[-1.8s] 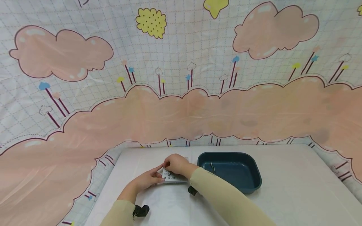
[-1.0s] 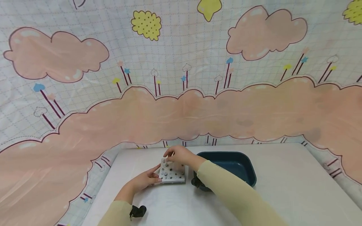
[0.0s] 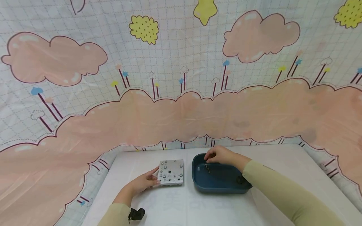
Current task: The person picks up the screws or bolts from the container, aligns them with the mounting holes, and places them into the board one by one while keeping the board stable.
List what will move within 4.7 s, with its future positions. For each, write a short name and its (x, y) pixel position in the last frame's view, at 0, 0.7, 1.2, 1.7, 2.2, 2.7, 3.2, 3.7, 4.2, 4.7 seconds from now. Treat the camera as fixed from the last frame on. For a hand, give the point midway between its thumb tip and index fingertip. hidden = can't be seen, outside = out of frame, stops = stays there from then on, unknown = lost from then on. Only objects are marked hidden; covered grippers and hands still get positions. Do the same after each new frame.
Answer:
silver bolt: (209, 169) (209, 169) (208, 169) (208, 169) (206, 168) (198, 166) (181, 168) (174, 174) stops
right hand: (202, 161) (206, 171) (205, 173) (205, 174) (203, 169) (194, 164) (178, 168) (170, 171) stops

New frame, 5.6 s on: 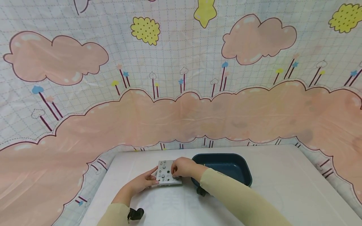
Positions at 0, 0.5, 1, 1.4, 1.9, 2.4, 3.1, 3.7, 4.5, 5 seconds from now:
right hand: (169, 176) (169, 174) (168, 176) (168, 173) (180, 163) (198, 160) (202, 167) (201, 169) (199, 171) (198, 168)

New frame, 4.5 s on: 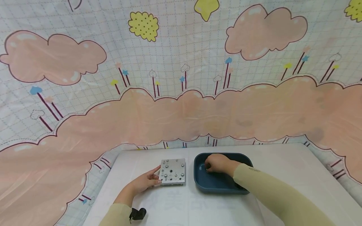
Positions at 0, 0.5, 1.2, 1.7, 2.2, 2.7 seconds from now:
silver bolt: (207, 168) (205, 167) (198, 164) (182, 165) (172, 168) (171, 172)
right hand: (202, 170) (201, 168) (193, 163) (178, 163) (168, 167) (167, 170)

